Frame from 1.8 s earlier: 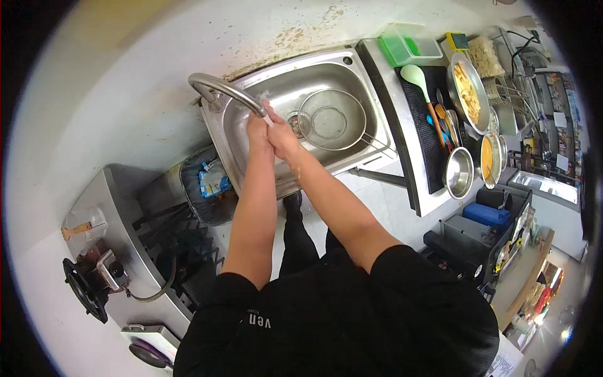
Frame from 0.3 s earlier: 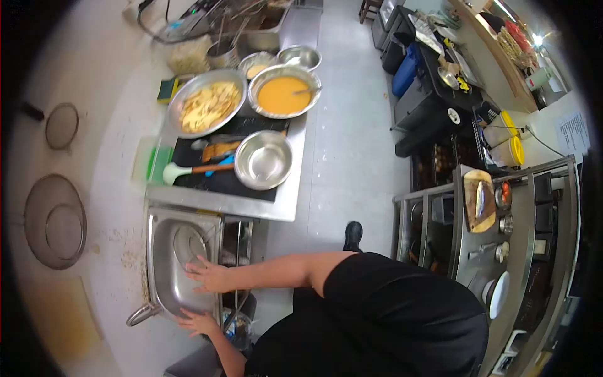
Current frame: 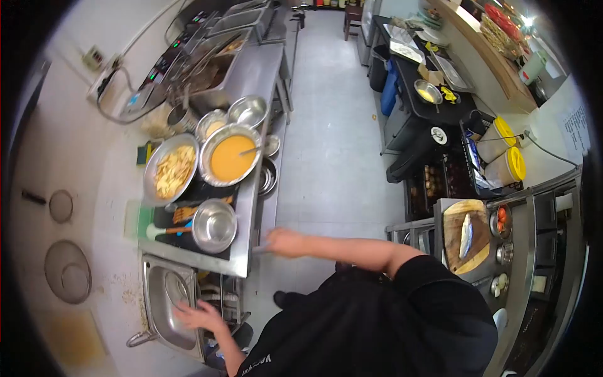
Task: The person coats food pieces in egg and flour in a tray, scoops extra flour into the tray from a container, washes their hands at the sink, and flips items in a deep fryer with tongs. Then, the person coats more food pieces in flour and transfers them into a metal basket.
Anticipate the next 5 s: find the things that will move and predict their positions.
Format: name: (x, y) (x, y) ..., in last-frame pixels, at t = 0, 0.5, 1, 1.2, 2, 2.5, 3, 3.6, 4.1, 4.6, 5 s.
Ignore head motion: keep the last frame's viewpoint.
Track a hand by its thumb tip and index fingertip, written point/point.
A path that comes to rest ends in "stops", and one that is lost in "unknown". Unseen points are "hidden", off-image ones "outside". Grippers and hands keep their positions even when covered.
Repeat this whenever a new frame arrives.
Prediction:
yellow and grey cloth: (449, 95) (449, 95) (448, 93) (460, 92) (287, 50) (266, 69) (255, 74) stops
metal tongs: hidden hidden hidden hidden (203, 57) (203, 57) (198, 43) (243, 22) (234, 25) (223, 29) (230, 31)
left hand: (198, 302)/(178, 301) (361, 117)/(367, 103) (381, 105)/(380, 103) (385, 94)/(382, 94) (285, 47)/(292, 52) (254, 65)/(256, 72) (269, 73)/(257, 73) (241, 54)/(244, 57) stops
right hand: (278, 254)/(269, 250) (440, 146)/(440, 146) (451, 96)/(451, 93) (462, 91)/(463, 96) (299, 44)/(293, 46) (247, 35)/(247, 37) (208, 41)/(205, 45) (248, 18)/(252, 17) (241, 20)/(244, 18) (230, 22)/(229, 20) (237, 22)/(232, 23)

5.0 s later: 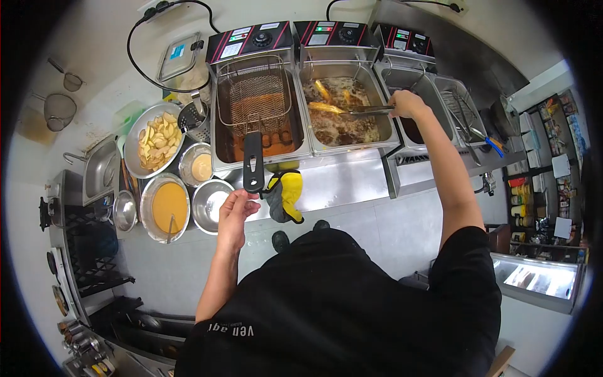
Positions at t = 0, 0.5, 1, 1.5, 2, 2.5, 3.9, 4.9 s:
metal tongs: (369, 110) (364, 97) (367, 93) (362, 87) (386, 106) (377, 121) (373, 106) (368, 128)
left hand: (242, 193)/(250, 193) (244, 194)/(252, 195) (246, 195)/(254, 196) (249, 202)/(257, 203) (254, 196)/(262, 197) (248, 199)/(256, 199) (251, 200)/(259, 200) (272, 199)/(279, 200)
right hand: (395, 117)/(393, 107) (390, 97)/(390, 95) (394, 99)/(391, 96) (388, 89)/(384, 85) (395, 126)/(396, 127) (384, 131)/(386, 134) (397, 114)/(399, 110) (393, 139)/(391, 135)

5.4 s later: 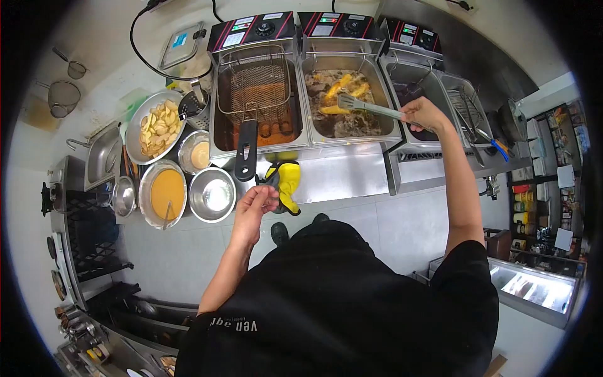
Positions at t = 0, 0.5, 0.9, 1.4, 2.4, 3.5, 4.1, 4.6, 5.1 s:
metal tongs: (375, 108) (369, 80) (376, 69) (380, 98) (382, 113) (394, 116) (394, 113) (293, 99) (311, 156)
right hand: (403, 118)/(401, 116) (387, 85)/(385, 85) (397, 82)/(399, 79) (408, 107)/(403, 98) (407, 124)/(403, 119) (401, 117)/(405, 125) (416, 128)/(419, 120) (318, 121)/(324, 117) (236, 119)/(244, 109)

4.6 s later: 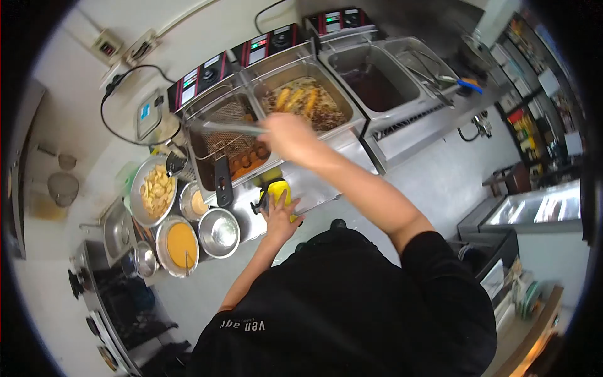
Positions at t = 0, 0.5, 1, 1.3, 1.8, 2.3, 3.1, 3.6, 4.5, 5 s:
yellow and grey cloth: (277, 197) (285, 201) (292, 205) (299, 214) hidden hidden hidden hidden hidden hidden
metal tongs: (231, 127) (254, 165) (287, 216) hidden hidden hidden hidden hidden hidden hidden
rectangular flour tray: hidden (453, 320) (453, 320) (453, 320) (453, 320) (453, 319) (451, 315) (458, 306) (480, 263) (493, 262)
left hand: (301, 217)/(297, 201) (296, 213)/(292, 196) (306, 210)/(300, 192) (345, 220)/(340, 196) (456, 296)/(459, 285) (453, 305)/(453, 297) (451, 303)/(450, 297) (454, 295)/(455, 289) (472, 256)/(470, 254) (485, 254)/(485, 249)
right hand: (266, 135)/(271, 130) (208, 161)/(213, 150) (344, 224)/(355, 203) (470, 316)/(475, 312) (450, 320)/(458, 317) (456, 316)/(462, 315) (455, 316)/(461, 314) (454, 309)/(465, 303) (475, 263)/(485, 253) (489, 261)/(497, 253)

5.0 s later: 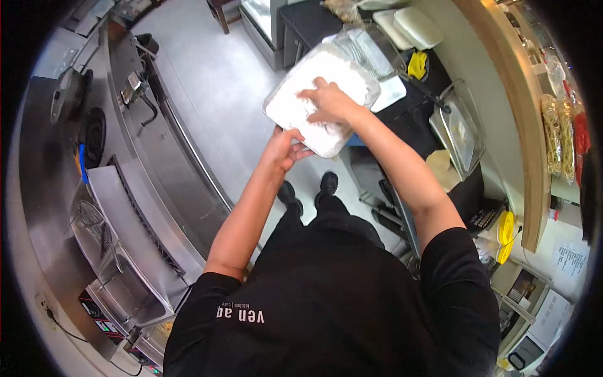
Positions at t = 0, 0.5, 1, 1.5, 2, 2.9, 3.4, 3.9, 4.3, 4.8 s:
rectangular flour tray: (320, 100) (339, 68) (352, 52) (354, 45) (354, 38) (316, 40) (317, 43) (327, 42) (344, 41) (336, 39)
flour-coated food piece: hidden hidden (339, 55) (349, 40) (366, 22) (364, 44) (367, 59) hidden hidden hidden
flour-coated food piece: hidden hidden hidden hidden hidden hidden hidden hidden (347, 37) (384, 13)
left hand: (302, 137)/(296, 119) (322, 108)/(321, 96) (335, 87)/(325, 74) (340, 76)/(330, 66) (344, 69)/(337, 61) (304, 81)/(297, 75) (307, 82)/(302, 77) (321, 79)/(304, 69) (335, 74)/(320, 64) (327, 74)/(318, 66)
right hand: (316, 117)/(305, 93) (356, 101)/(334, 70) (354, 66)/(335, 45) (359, 47)/(346, 34) (377, 26)/(366, 16) (365, 39)/(363, 32) (383, 56)/(381, 48) (366, 39)/(358, 25) (354, 45)/(342, 34) (389, 20)/(381, 12)

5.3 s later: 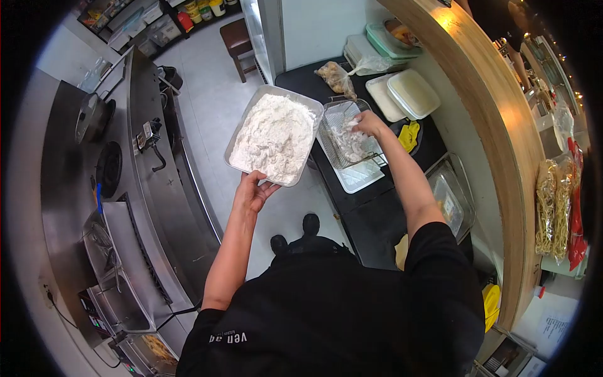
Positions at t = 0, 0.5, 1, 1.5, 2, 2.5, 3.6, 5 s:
rectangular flour tray: (274, 135) (280, 134) (287, 136) (292, 138) (289, 137) (288, 136) (293, 135) (302, 133)
flour-coated food piece: (351, 130) (343, 118) hidden hidden hidden hidden hidden hidden
flour-coated food piece: hidden hidden hidden (303, 132) (362, 127) (348, 112) hidden hidden
left hand: (265, 176)/(260, 163) (268, 177)/(262, 162) (275, 177)/(268, 161) (282, 178)/(276, 161) (276, 176)/(275, 165) (277, 176)/(272, 163) (281, 173)/(273, 160) (291, 170)/(284, 155)
right hand: (352, 133)/(352, 123) (346, 113)/(344, 110) (343, 122)/(340, 112) (312, 133)/(301, 121) (369, 128)/(364, 120) (353, 110)/(353, 101) (347, 124)/(343, 113) (343, 124)/(334, 112)

